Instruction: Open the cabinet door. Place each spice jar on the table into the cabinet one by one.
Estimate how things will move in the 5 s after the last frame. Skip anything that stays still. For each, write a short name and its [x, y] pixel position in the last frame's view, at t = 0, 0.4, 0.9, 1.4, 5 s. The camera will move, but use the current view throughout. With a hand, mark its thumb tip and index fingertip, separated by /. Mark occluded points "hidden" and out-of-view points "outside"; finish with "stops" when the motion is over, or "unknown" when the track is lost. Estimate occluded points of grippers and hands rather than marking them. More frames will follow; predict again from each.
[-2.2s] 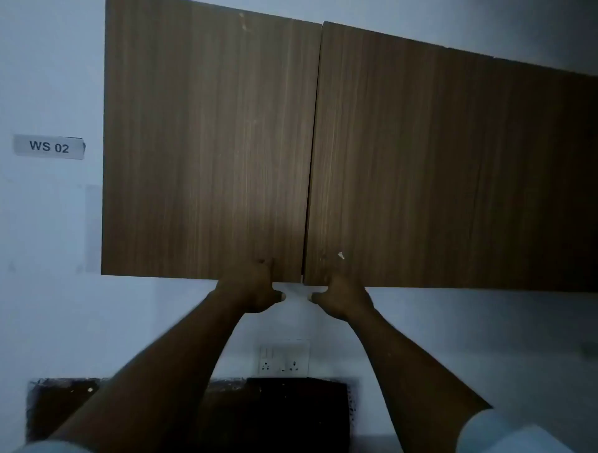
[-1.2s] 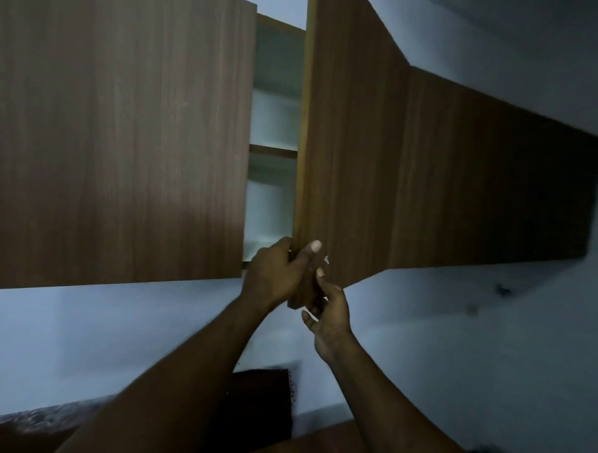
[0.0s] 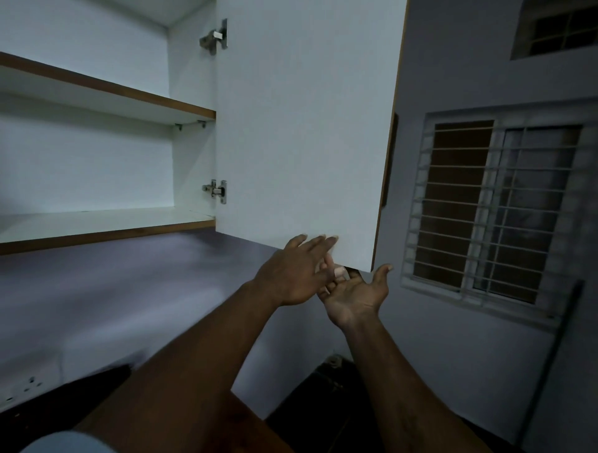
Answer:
wooden cabinet door: [304, 117] [238, 176] stops
left hand: [338, 265]/[333, 234] [245, 255]/[238, 234] outside outside [215, 447]/[203, 407]
right hand: [386, 258]/[337, 253] [292, 271]/[258, 286] [63, 228]/[46, 256] [43, 217]/outside [218, 436]/[223, 391]

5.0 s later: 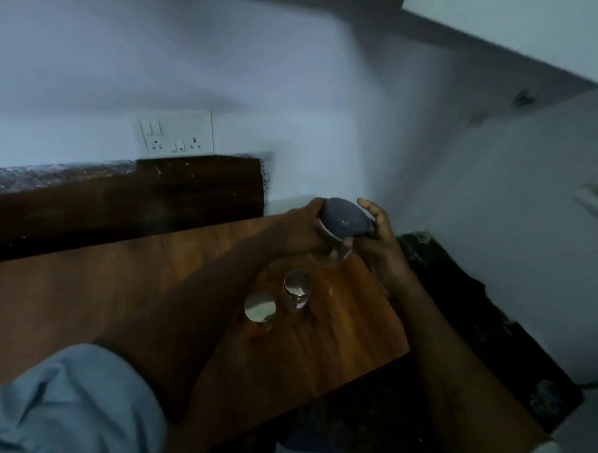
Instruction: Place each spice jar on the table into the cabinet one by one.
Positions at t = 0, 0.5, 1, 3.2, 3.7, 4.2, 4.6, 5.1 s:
grey-lidded jar of yellow spice: [340, 229] outside outside hidden outside stops
steel-lidded jar of brown spice: [297, 289] hidden hidden hidden [318, 160] outside outside outside
left hand: [337, 248]/[332, 211] outside outside unknown
right hand: [343, 242]/[356, 206] outside outside unknown

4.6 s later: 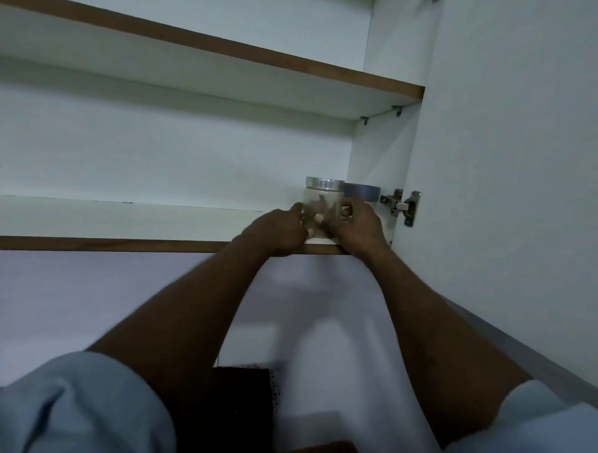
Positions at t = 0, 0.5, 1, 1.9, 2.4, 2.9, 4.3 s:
steel-lidded jar of brown spice: [323, 205] [324, 201] [326, 204] hidden hidden hidden [306, 193]
steel-lidded jar of orange powder: outside outside outside outside outside outside [268, 197]
left hand: [312, 230]/[303, 209] [318, 220]/[303, 223] [308, 222]/[298, 226] unknown
right hand: [317, 214]/[335, 204] [319, 215]/[342, 216] [323, 217]/[347, 215] unknown

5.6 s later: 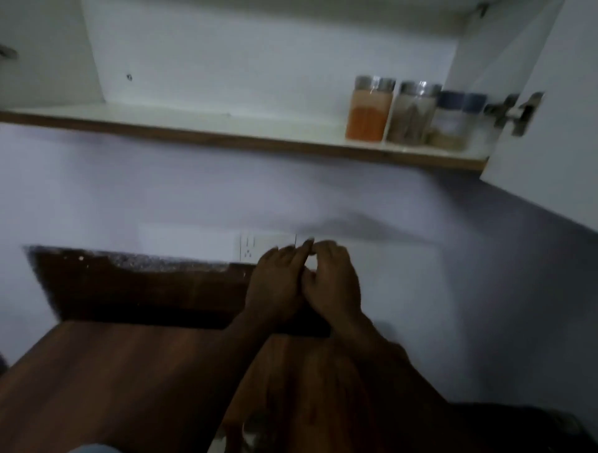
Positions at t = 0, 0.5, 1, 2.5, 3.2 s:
steel-lidded jar of brown whole spice: [258, 432] [258, 432] outside [307, 128] [322, 136]

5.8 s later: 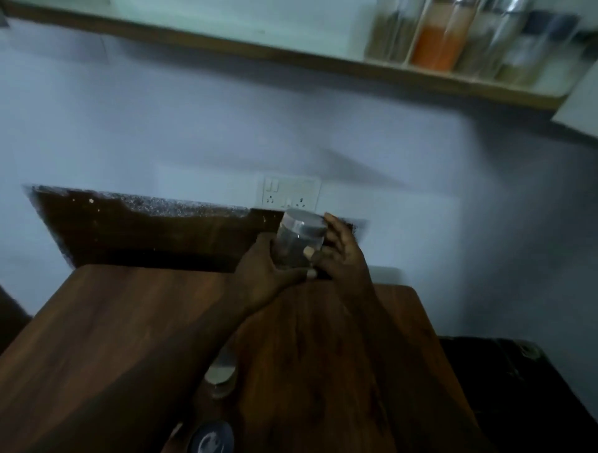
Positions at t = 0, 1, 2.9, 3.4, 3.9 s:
steel-lidded jar of black spice: [298, 239] outside hidden hidden [362, 13]
steel-lidded jar of green spice: [221, 374] [221, 374] [221, 374] [233, 302] [242, 254]
left hand: [312, 273]/[285, 239] outside unknown
right hand: [304, 257]/[322, 221] outside unknown

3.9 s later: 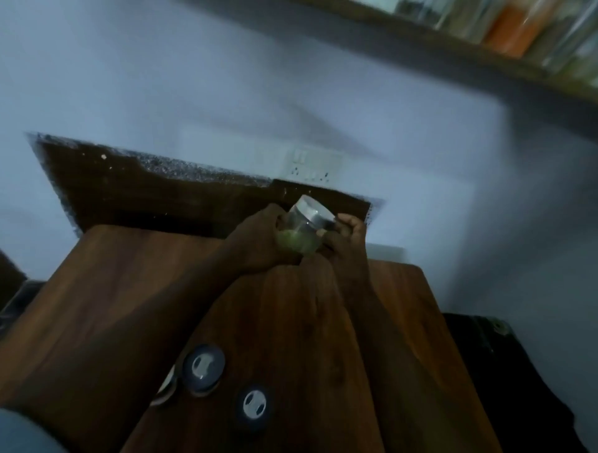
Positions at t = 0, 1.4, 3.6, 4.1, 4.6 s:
steel-lidded jar of green spice: [304, 226] outside hidden outside outside
grey-lidded jar with white label: [253, 407] hidden hidden hidden outside
left hand: [300, 258]/[286, 225] outside unknown
right hand: [319, 237]/[336, 220] outside unknown

